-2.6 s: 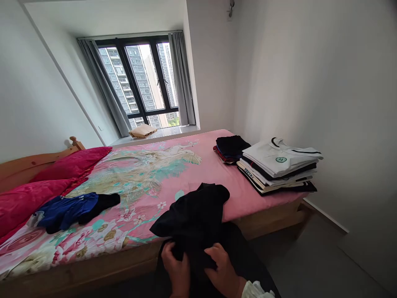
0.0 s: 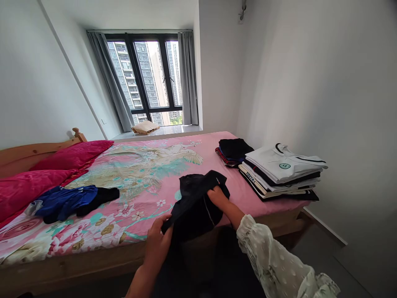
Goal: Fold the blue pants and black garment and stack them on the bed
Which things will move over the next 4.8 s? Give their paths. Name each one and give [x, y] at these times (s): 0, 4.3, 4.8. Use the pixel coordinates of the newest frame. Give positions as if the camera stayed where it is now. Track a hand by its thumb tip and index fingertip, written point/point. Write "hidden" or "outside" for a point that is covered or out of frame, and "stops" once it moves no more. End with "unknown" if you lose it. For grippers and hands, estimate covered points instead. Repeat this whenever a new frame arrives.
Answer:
black garment: [195, 204] hidden [208, 213]
left hand: [170, 223]/[170, 215] [215, 263]/[204, 231] [197, 222]/[198, 213]

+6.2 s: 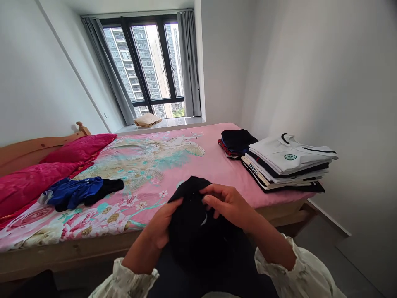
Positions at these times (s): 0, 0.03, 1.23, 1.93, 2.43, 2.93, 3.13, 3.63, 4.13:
black garment: [194, 222] [194, 225] [201, 258] [202, 260] [193, 264] [191, 267] [198, 266] [191, 272] [183, 238]
left hand: [186, 199]/[194, 203] [186, 202]/[195, 205] [195, 247]/[200, 233] [196, 273]/[201, 253] [169, 274]/[178, 269] [165, 274]/[171, 271] [187, 276]/[188, 269] [168, 245]/[186, 255] [157, 210]/[152, 208]
right hand: [205, 198]/[200, 195] [206, 198]/[202, 194] [209, 232]/[208, 234] [212, 235]/[212, 241] unknown

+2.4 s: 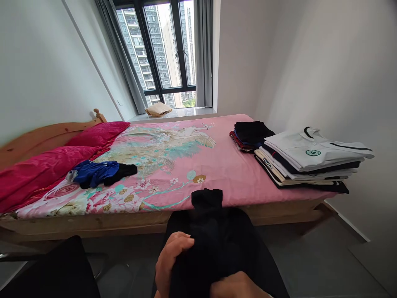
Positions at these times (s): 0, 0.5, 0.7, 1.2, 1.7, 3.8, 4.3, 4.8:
black garment: [208, 244] [205, 247] [211, 247] [205, 252] [201, 219] [187, 199] [192, 225] [209, 236]
left hand: [186, 250]/[193, 247] [180, 250]/[186, 248] [201, 255]/[202, 248] [182, 225]/[200, 236] [176, 191]/[169, 189] [135, 169]/[133, 160] [148, 207]/[149, 202] [148, 235]/[151, 211]

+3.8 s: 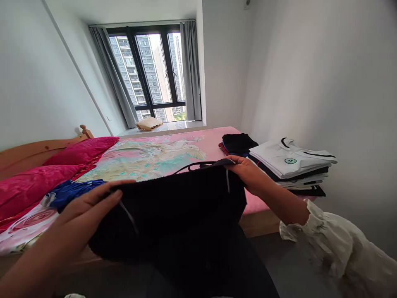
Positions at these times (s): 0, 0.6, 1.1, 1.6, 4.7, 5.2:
black garment: [177, 217] [183, 244] [199, 253] [197, 237] [228, 243] [237, 239]
left hand: [126, 191]/[124, 181] [138, 228]/[140, 223] [138, 260]/[142, 232] [161, 196]/[162, 209] [192, 238]/[191, 243] [216, 269]/[219, 275]
right hand: [221, 164]/[220, 164] [231, 188]/[218, 187] [227, 198]/[225, 199] [233, 193]/[218, 188] [247, 219]/[240, 219] [258, 198]/[252, 195]

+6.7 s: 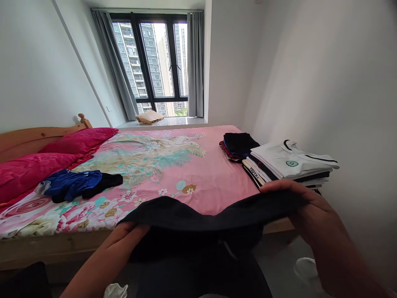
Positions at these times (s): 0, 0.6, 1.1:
black garment: [198, 228] [188, 164] [191, 196]
left hand: [148, 219]/[149, 214] [165, 184]/[146, 176] [172, 234]/[171, 228]
right hand: [275, 194]/[266, 186] [233, 159]/[222, 150] [229, 209]/[225, 194]

